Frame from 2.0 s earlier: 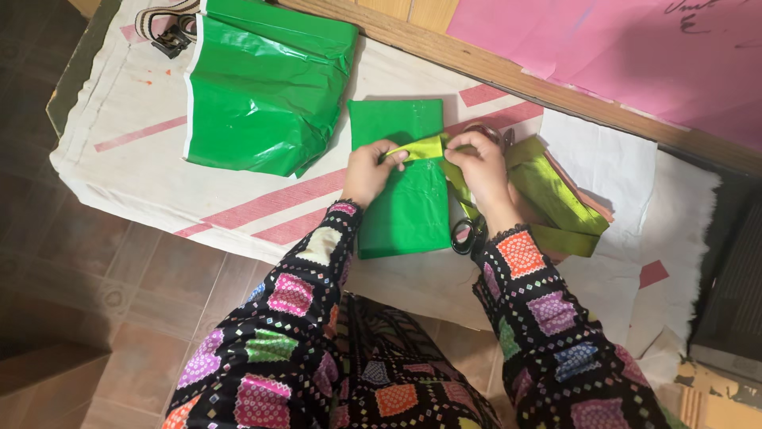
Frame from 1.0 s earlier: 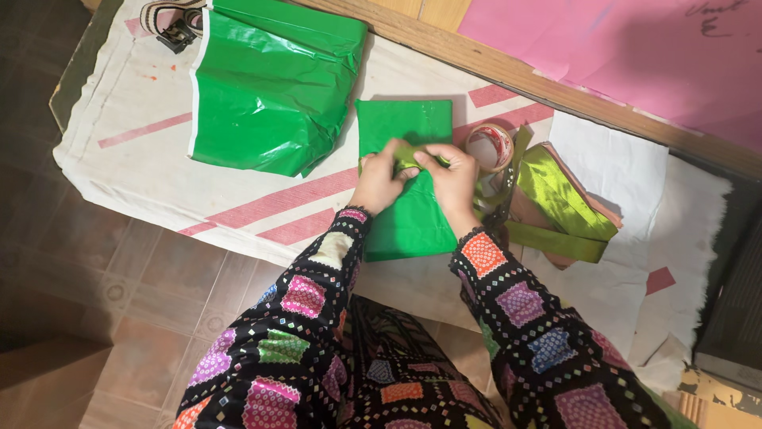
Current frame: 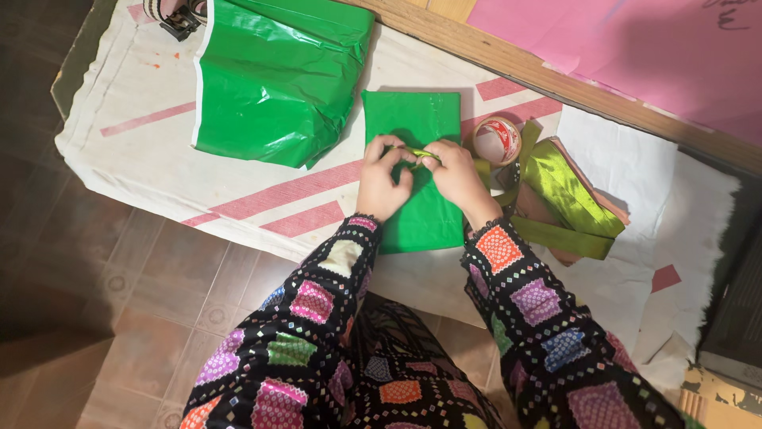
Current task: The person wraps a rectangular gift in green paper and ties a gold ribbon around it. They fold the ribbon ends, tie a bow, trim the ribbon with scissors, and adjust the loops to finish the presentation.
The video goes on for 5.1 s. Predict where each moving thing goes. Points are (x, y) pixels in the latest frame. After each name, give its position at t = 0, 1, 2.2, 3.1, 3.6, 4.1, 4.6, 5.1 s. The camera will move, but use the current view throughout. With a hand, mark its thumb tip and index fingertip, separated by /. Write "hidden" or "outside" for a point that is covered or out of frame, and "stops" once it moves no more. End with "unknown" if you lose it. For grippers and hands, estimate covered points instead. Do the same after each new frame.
left hand: (404, 171)/(409, 161) (403, 171)/(397, 173) (421, 164)/(409, 142) (415, 160)/(401, 134) (418, 163)/(411, 131) (422, 167)/(413, 130) stops
right hand: (425, 158)/(425, 151) (440, 155)/(439, 148) (438, 165)/(439, 155) (433, 176)/(429, 169) (423, 167)/(422, 159) (420, 157)/(432, 148) (418, 162)/(427, 161) (418, 156)/(428, 151)

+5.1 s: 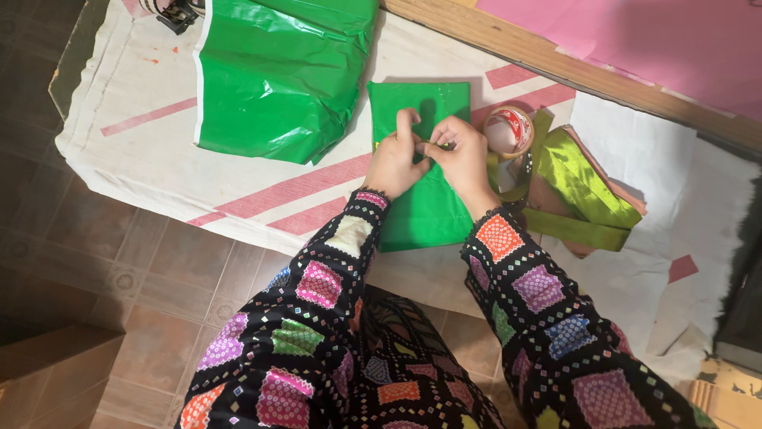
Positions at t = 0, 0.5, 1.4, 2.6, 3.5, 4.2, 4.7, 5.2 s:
left hand: (428, 160)/(415, 119) (429, 155)/(413, 125) (426, 155)/(412, 121) (427, 154)/(426, 149) (433, 156)/(422, 149) (418, 159)/(421, 151) (404, 153)/(405, 140) (398, 162)/(399, 129)
right hand: (424, 145)/(433, 140) (431, 148)/(431, 144) (438, 158)/(429, 145) (437, 151)/(433, 145) (436, 150)/(432, 154) (452, 143)/(469, 130) (480, 137)/(469, 122) (470, 163)/(452, 134)

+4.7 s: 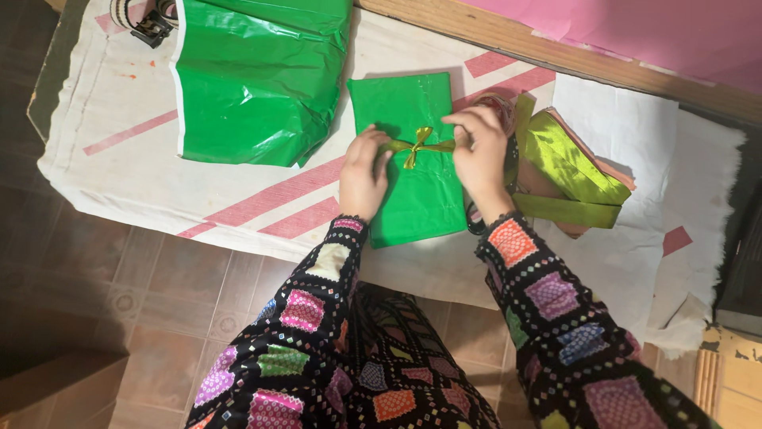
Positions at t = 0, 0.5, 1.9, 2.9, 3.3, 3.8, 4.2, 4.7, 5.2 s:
short gold satin ribbon: (416, 148) (419, 148) (411, 139) (409, 162) stops
long gold ribbon wound on cardboard: (571, 170) (571, 170) (560, 170) (561, 171) (562, 172) (559, 176) (562, 170) (580, 175) (538, 155)
large black-handled scissors: (511, 167) (511, 167) (511, 167) (511, 167) (511, 167) (511, 167) (497, 160) (525, 127) (561, 79)
left hand: (386, 154)/(386, 141) (381, 162)/(378, 129) (402, 148)/(402, 146) (362, 132)/(380, 132) (354, 134)/(372, 133) (340, 136)/(356, 133) (334, 141)/(350, 139) (329, 139)/(341, 138) (335, 133)/(344, 130)
right hand: (462, 130)/(449, 116) (454, 157)/(433, 130) (486, 167)/(492, 148) (427, 195)/(435, 176) (451, 158)/(451, 159) (461, 145)/(460, 144) (481, 163)/(505, 153) (511, 137)/(520, 127) (554, 87)/(558, 61)

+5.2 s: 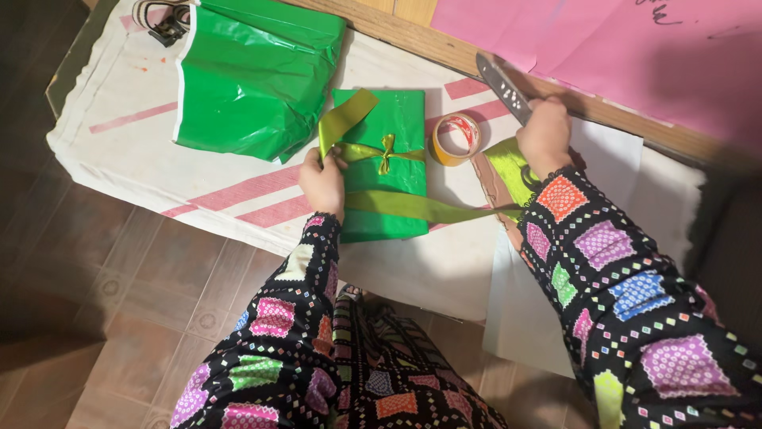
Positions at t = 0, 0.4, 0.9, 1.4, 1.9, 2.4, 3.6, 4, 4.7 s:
green wrapped rectangular gift: (381, 163) (381, 163) (381, 163) (381, 163) (381, 163) (381, 163) (464, 113) (423, 183) (394, 231)
short gold satin ribbon: (387, 154) (387, 154) (387, 154) (387, 154) (387, 154) (387, 154) (473, 117) (439, 185) (394, 225)
long gold ribbon wound on cardboard: (506, 179) (485, 178) (491, 179) (525, 200) (537, 204) (536, 204) (563, 224) (547, 213) (544, 219)
large black-handled scissors: (527, 119) (500, 132) (505, 137) (514, 139) stops
left hand: (328, 150)/(337, 148) (355, 152)/(363, 149) (357, 146)/(368, 142) (361, 134)/(378, 136) (351, 95)/(372, 103) (360, 128)/(338, 114) (344, 126)/(346, 124) (343, 120)/(358, 114) (332, 112)/(333, 107)
right hand: (525, 130)/(528, 107) (505, 144)/(500, 126) (501, 141)/(506, 114) (373, 194)/(368, 197) (398, 217)/(386, 227) (425, 199)/(440, 198) (479, 151)/(495, 117) (462, 203)/(460, 167) (420, 224)/(428, 194)

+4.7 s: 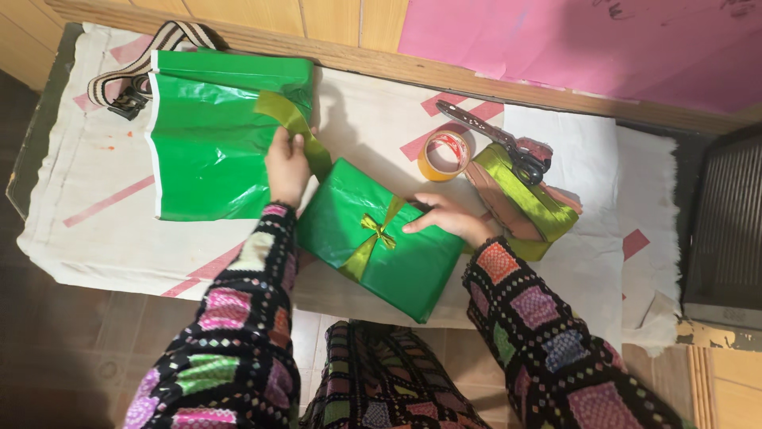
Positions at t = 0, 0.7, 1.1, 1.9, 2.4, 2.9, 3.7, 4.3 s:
green wrapped rectangular gift: (381, 238) (375, 232) (390, 193) (387, 206) (389, 206) (387, 216) (385, 205) (388, 197)
short gold satin ribbon: (379, 232) (372, 223) (389, 188) (387, 200) (388, 198) (386, 206) (384, 193) (387, 182)
long gold ribbon wound on cardboard: (524, 200) (515, 195) (510, 191) (508, 188) (508, 191) (504, 188) (500, 183) (496, 186)
left hand: (299, 135)/(300, 130) (306, 177)/(301, 185) (308, 175)/(308, 179) (278, 180)/(277, 186) (275, 201)/(277, 200) (285, 190)/(280, 198) (327, 206)/(296, 192) (330, 193)/(311, 192)
right hand: (406, 227)/(410, 196) (447, 265)/(446, 229) (460, 199)/(460, 200) (464, 191)/(478, 191) (440, 199)/(463, 186) (445, 198)/(456, 197) (432, 198)/(446, 195) (480, 199)/(488, 205)

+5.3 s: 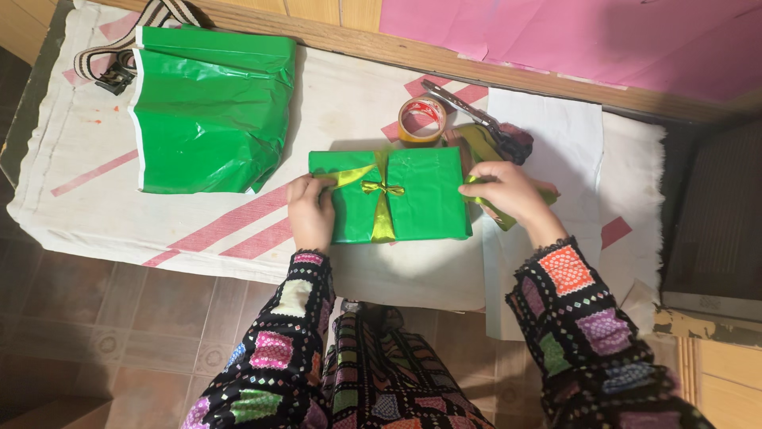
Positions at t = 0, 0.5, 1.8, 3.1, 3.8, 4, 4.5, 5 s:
long gold ribbon wound on cardboard: (500, 179) (485, 178) (486, 178) (563, 119) (555, 222) (548, 223) (525, 218) (523, 222)
left hand: (327, 192)/(330, 183) (377, 184)/(375, 174) (415, 202)/(418, 198) (413, 202)/(414, 197) (415, 205)/(415, 187) (388, 196)/(378, 154) (377, 190)/(369, 177) (364, 157)/(368, 163)
right hand: (460, 189)/(468, 193) (433, 197)/(437, 192) (527, 176)/(526, 182) (514, 159)/(580, 131) (458, 199)/(460, 185) (467, 166)/(467, 176) (419, 179)/(418, 165) (409, 195)/(408, 171)

